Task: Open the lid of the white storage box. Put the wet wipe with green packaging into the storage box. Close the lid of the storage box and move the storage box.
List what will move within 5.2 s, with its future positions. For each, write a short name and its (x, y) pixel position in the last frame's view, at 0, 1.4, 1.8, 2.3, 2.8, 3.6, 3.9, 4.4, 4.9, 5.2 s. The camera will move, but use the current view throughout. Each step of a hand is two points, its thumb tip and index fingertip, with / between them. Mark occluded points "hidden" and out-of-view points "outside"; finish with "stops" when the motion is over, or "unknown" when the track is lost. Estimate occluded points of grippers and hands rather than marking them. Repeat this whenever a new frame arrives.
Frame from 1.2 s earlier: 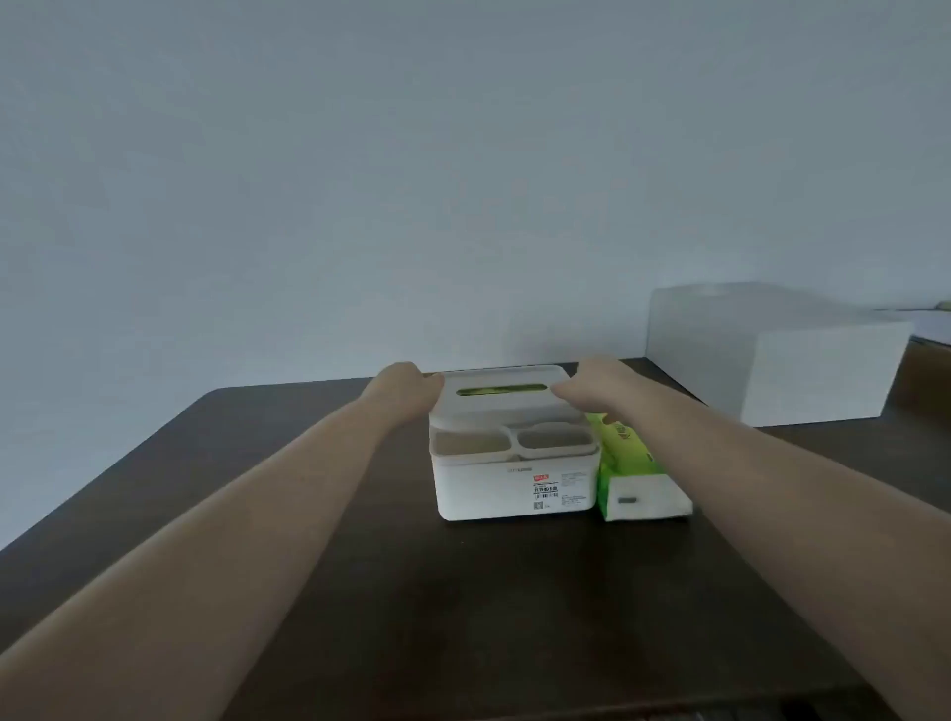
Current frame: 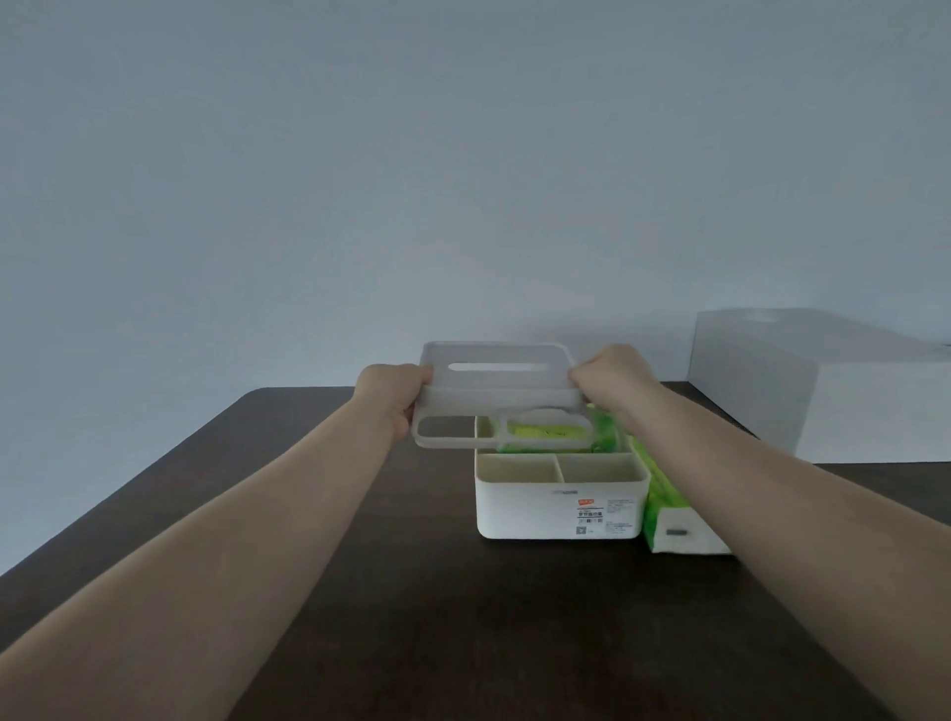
white slotted lid: (499, 394) (356, 467) (356, 467) (356, 467) (356, 467) (356, 467) (356, 467) (356, 467) (349, 471) (347, 468)
green wet wipe pack: (553, 431) (553, 431) (553, 431) (565, 423) (502, 356) (478, 406) stops
green wet wipe pack: (676, 505) (676, 505) (676, 505) (703, 496) (696, 500) (558, 366) (562, 425) stops
left hand: (434, 380)/(431, 382) (319, 428)/(329, 441) (453, 397)/(449, 417) (506, 418)/(505, 424) (460, 345)/(463, 350) (427, 403)/(434, 397) (422, 412)/(430, 407) (337, 433)/(347, 434) (290, 455)/(288, 471) (286, 445)/(288, 461)
right hand: (579, 382)/(574, 388) (435, 420)/(431, 432) (563, 378)/(550, 372) (627, 470)/(648, 438) (647, 494)/(659, 433) (543, 396)/(511, 314) (555, 449)/(507, 395) (448, 390)/(450, 390) (392, 463)/(404, 449) (398, 447)/(402, 453)

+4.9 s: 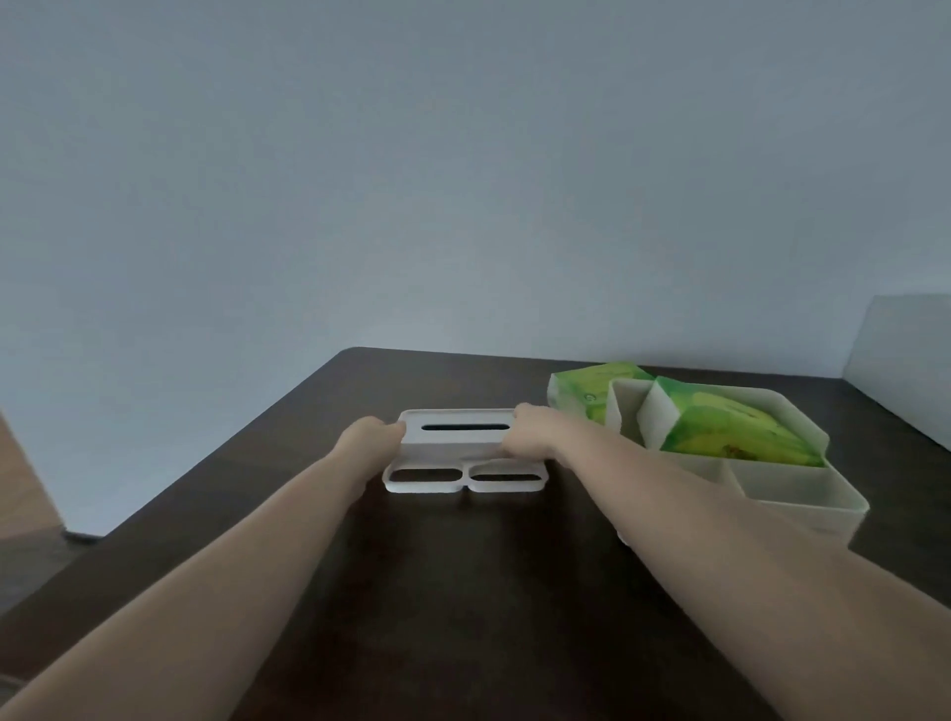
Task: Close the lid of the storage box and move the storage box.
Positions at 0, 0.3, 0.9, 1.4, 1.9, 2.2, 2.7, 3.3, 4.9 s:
white slotted lid: (464, 447) (464, 444) (694, 373) (736, 412) (725, 431) (718, 431) (715, 433) (729, 433) (816, 412)
white storage box: (736, 485) (736, 485) (736, 485) (736, 485) (736, 485) (736, 485) (736, 485) (738, 509) (813, 478)
green wet wipe pack: (728, 427) (728, 427) (728, 427) (728, 427) (728, 427) (728, 427) (728, 427) (732, 410) (819, 391)
left hand: (398, 423)/(392, 438) (396, 412)/(394, 428) (579, 344)/(596, 358) (627, 374)/(623, 376) (641, 386)/(617, 371) (645, 390)/(610, 379) (612, 390)/(613, 373) (652, 405)/(613, 410) (695, 431)/(711, 441)
right hand: (511, 444)/(518, 428) (519, 427)/(521, 434) (746, 353)/(754, 364) (794, 401)/(808, 416) (787, 411)/(792, 415) (775, 409)/(786, 414) (766, 401)/(778, 420) (781, 420)/(787, 414) (912, 478)/(913, 483)

